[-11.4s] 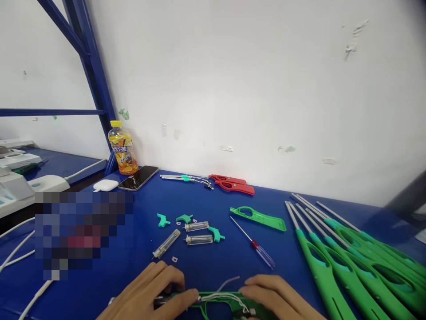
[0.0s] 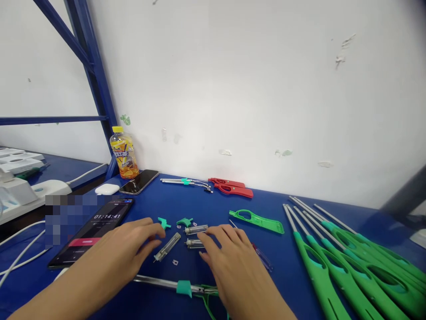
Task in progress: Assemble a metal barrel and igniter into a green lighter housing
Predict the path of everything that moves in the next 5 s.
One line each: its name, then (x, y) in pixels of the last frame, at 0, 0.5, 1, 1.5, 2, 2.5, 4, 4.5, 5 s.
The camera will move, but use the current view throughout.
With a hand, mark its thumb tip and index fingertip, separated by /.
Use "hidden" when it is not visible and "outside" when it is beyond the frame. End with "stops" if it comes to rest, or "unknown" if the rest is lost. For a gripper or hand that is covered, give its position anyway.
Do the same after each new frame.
clear fuel tank: (195, 243) (194, 245) (216, 230) (211, 238) (208, 246) (210, 247) (206, 245) stops
small metal clip: (175, 262) (182, 252) (190, 241) (198, 228) (202, 227) (201, 230) hidden hidden hidden
right hand: (209, 252)/(199, 240) (204, 245)/(196, 245) (232, 238)/(213, 228) (215, 243)/(205, 231) (212, 244)/(201, 245) (209, 247)/(201, 246) (215, 244)/(199, 235) (210, 246)/(198, 237) (212, 250)/(197, 240)

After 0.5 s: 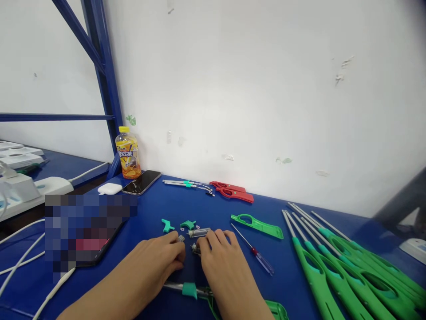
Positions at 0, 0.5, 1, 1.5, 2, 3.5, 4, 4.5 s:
clear fuel tank: (197, 248) (221, 233) (216, 241) (215, 249) (217, 249) (213, 248) stops
small metal clip: (188, 254) (196, 243) (205, 231) (210, 230) (209, 233) hidden hidden hidden
left hand: (183, 259)/(180, 256) (176, 248)/(184, 256) (198, 229)/(206, 237) (208, 230)/(205, 240) (214, 228)/(208, 244) (211, 234)/(198, 252) stops
right hand: (207, 248)/(199, 248) (236, 242)/(217, 231) (220, 246)/(210, 234) (218, 247)/(208, 248) (216, 249)/(209, 249) (221, 247)/(206, 238) (217, 249)/(205, 240) (218, 252)/(205, 242)

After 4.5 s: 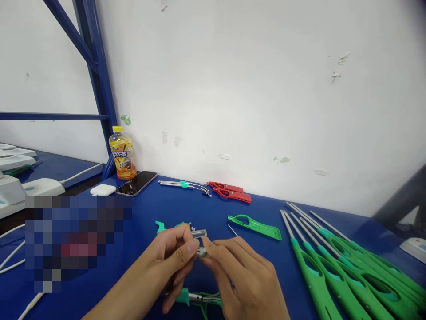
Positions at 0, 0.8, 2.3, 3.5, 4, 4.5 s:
clear fuel tank: (204, 253) (248, 260) (248, 270) (251, 276) stops
small metal clip: hidden (231, 251) (233, 268) (232, 276) stops
left hand: (205, 234)/(190, 257) (215, 257)/(203, 287) (216, 275)/(231, 278) (219, 275)/(230, 283) (217, 274)/(231, 280) (217, 273)/(232, 277)
right hand: (212, 257)/(198, 246) (241, 254)/(235, 254) (243, 278)/(227, 261) (239, 278)/(229, 270) (236, 276)/(227, 277) (236, 277)/(225, 283)

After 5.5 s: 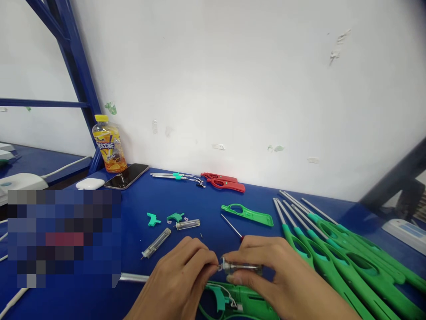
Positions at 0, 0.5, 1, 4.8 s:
metal barrel with teal collar: (136, 278) (136, 278) (134, 279) (146, 263)
clear fuel tank: (241, 267) (244, 267) (251, 283) (247, 293)
left hand: (207, 260)/(218, 271) (203, 261)/(221, 261) (195, 290)/(210, 290) (228, 292)/(229, 275)
right hand: (226, 272)/(223, 282) (231, 274)/(226, 267) (243, 288)/(238, 287) (257, 219)/(249, 203)

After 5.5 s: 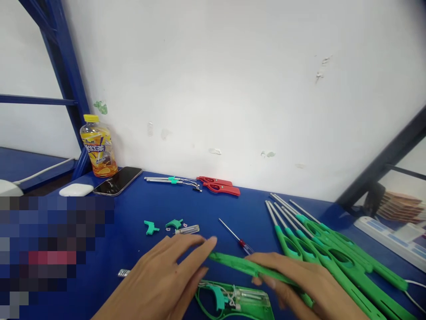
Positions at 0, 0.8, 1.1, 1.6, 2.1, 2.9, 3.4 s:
green housing cover: hidden (241, 295) (235, 299) (233, 300) stops
left hand: (199, 262)/(217, 241) (186, 279)/(200, 283) (179, 282)/(197, 286) (181, 282)/(194, 290) (179, 282)/(192, 294) (182, 283)/(196, 301) (180, 283)/(197, 297)

